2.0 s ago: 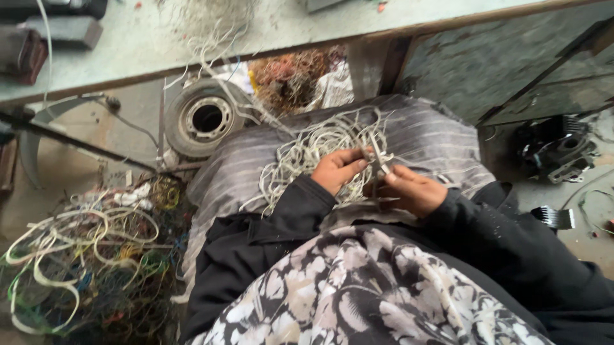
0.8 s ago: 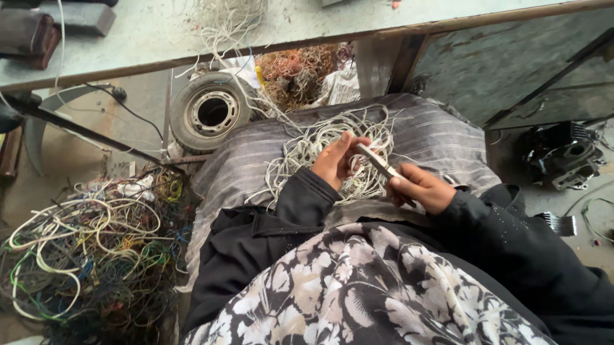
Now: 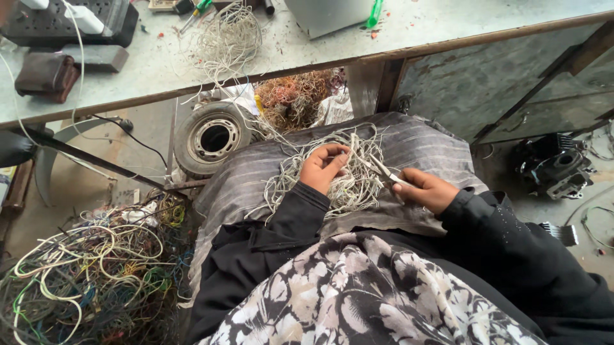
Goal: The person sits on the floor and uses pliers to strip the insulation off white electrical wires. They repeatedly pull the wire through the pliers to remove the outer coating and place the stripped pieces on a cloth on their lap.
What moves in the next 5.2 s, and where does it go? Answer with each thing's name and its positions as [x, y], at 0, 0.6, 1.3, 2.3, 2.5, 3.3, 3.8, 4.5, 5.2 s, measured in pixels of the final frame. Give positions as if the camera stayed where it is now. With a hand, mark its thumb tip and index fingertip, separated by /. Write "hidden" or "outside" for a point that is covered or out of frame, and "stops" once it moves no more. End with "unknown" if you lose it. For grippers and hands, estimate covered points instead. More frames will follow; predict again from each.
short white wire piece: [349, 153] [351, 155] hidden hidden hidden [343, 150] [355, 157] [359, 159] [364, 162]
left hand: [344, 155]/[346, 150] [343, 157]/[345, 153] [363, 170]/[364, 166] [368, 171]/[366, 166] [371, 173]/[368, 169] [339, 153]/[336, 146] [351, 163]/[349, 154] [372, 182]/[375, 173] [360, 164]/[360, 160]
right hand: [396, 187]/[395, 190] [393, 187]/[378, 187] [385, 185]/[381, 191] [383, 183]/[376, 190] [384, 186]/[375, 190] [389, 189]/[376, 194] [385, 190]/[375, 198] [385, 185]/[380, 197] [384, 176]/[374, 196]

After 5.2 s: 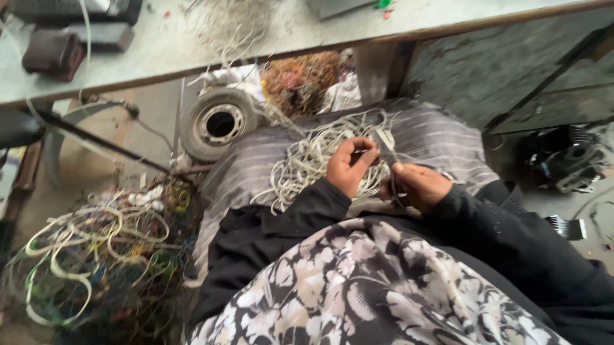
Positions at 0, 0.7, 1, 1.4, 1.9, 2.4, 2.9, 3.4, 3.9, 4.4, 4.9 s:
metal pliers: [390, 159] [400, 151] [391, 165] [387, 171] [391, 165] [390, 168] [394, 163] [394, 159] [439, 144] [429, 145] [421, 145]
short white wire piece: [377, 149] [364, 142] [357, 138] [370, 148] [381, 152] [375, 149] [370, 147] [366, 145] hidden hidden hidden
left hand: [373, 152]/[373, 147] [368, 150]/[368, 144] [353, 139]/[351, 135] [369, 152]/[363, 147] [378, 158]/[375, 150] [372, 153]/[369, 146] [389, 172]/[387, 164] [357, 142]/[357, 141] [395, 190]/[402, 175] [381, 180]/[395, 172] [379, 185]/[380, 178]
right hand: [397, 164]/[385, 185] [407, 160]/[401, 178] [399, 173]/[384, 186] [394, 178]/[379, 188] [397, 172]/[396, 194] [397, 177]/[380, 180] [399, 170]/[387, 179] [401, 167]/[400, 191] [447, 158]/[434, 175] [437, 156]/[426, 173] [428, 158]/[420, 174]

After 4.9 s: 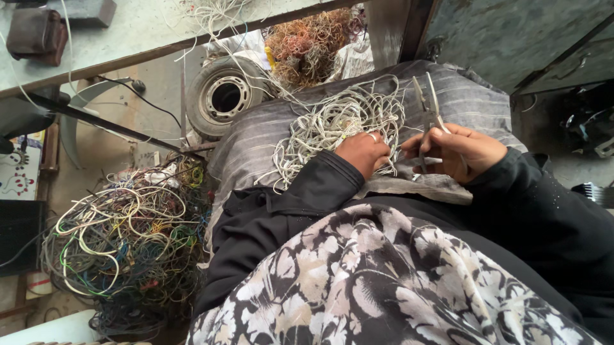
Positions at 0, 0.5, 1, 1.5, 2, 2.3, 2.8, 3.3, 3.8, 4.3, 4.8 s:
metal pliers: [430, 116] [404, 141] [403, 145] [398, 141] [401, 133] [401, 131] [399, 133] [402, 135] [391, 151] [390, 152] [395, 146]
short white wire piece: hidden [371, 113] [366, 112] [371, 115] [391, 128] [391, 128] [392, 131] [373, 119] [360, 115] [371, 125] [366, 118]
left hand: [386, 161]/[387, 154] [361, 116]/[363, 113] [359, 116]/[359, 111] [367, 120]/[365, 115] [386, 135]/[385, 129] [389, 137]/[385, 130] [387, 135]/[383, 132] [370, 132]/[372, 118] [355, 118]/[360, 114] [367, 125]/[366, 122] [362, 119]/[362, 115]
right hand: [438, 131]/[429, 149] [415, 155]/[403, 165] [411, 155]/[410, 171] [408, 150]/[409, 169] [408, 142]/[405, 160] [408, 140]/[406, 161] [406, 139]/[405, 171] [408, 146]/[401, 161] [400, 163]/[399, 178] [398, 164]/[384, 171] [399, 158]/[384, 166]

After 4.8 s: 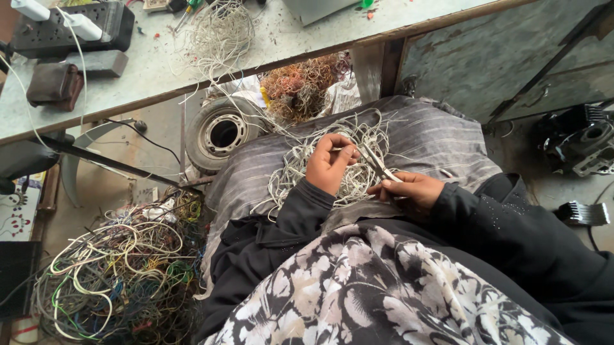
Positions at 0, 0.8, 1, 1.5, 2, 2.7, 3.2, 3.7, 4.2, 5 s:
metal pliers: [382, 172] [401, 156] [427, 132] [429, 134] [423, 136] [408, 147] [407, 145] [406, 149] [406, 148] [396, 159]
left hand: [350, 147]/[349, 144] [344, 145]/[346, 137] [380, 177]/[385, 156] [377, 168]/[384, 163] [344, 174]/[343, 172] [356, 167]/[353, 161] [356, 159]/[353, 154] [353, 160]/[358, 151] [367, 176]/[368, 165] [362, 164]/[360, 159]
right hand: [386, 183]/[374, 190] [401, 168]/[389, 178] [435, 147]/[424, 167] [436, 144]/[424, 162] [429, 149]/[419, 165] [413, 157]/[406, 174] [413, 157]/[405, 175] [411, 160]/[404, 176] [413, 158]/[406, 175] [398, 171]/[383, 176]

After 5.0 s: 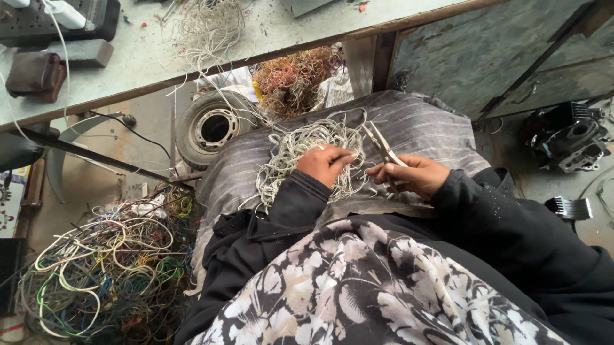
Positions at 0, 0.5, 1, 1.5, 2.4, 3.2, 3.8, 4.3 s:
metal pliers: [387, 154] [389, 153] [393, 145] [391, 145] [395, 143] [386, 144] [394, 143] [371, 164]
short white wire piece: hidden hidden hidden hidden hidden [359, 154] [368, 155] [344, 135]
left hand: [353, 158]/[351, 154] [367, 183]/[366, 168] [370, 182]/[366, 169] [367, 168]/[368, 160] [372, 174]/[366, 163] [358, 156]/[360, 153] [360, 162]/[361, 155] [336, 146]/[338, 137]
right hand: [389, 166]/[374, 171] [389, 165]/[375, 166] [394, 158]/[376, 160] [393, 159]/[376, 159] [396, 156]/[379, 155] [390, 159]/[375, 162] [395, 156]/[378, 157] [378, 182]/[364, 177]

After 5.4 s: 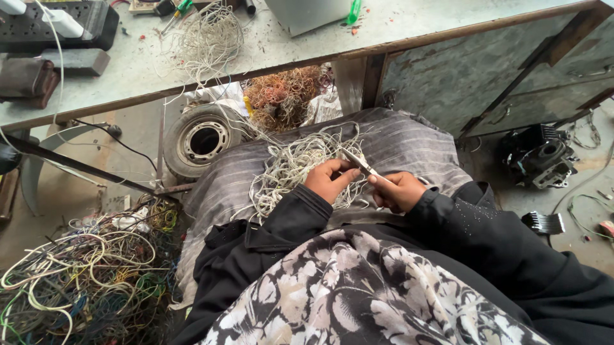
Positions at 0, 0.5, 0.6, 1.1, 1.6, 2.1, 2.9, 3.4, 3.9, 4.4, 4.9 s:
metal pliers: [366, 171] [366, 180] [364, 183] [361, 174] [366, 178] [365, 187] [387, 180] [382, 178] [372, 183] stops
left hand: [356, 174]/[353, 172] [357, 185]/[366, 170] [357, 189]/[367, 176] [352, 174]/[359, 162] [339, 160]/[346, 153] [335, 160]/[338, 154] [337, 165]/[341, 159] [339, 167]/[339, 159] [338, 166]/[339, 160] [342, 169]/[342, 162] [352, 173]/[354, 166]
right hand: [373, 177]/[380, 202] [379, 188]/[377, 213] [378, 191]/[373, 214] [372, 185]/[389, 210] [373, 196]/[363, 199] [372, 203]/[368, 200] [391, 196]/[390, 196] [392, 192]/[380, 196] [382, 196]/[369, 197] [382, 192]/[375, 203] [380, 190]/[369, 198]

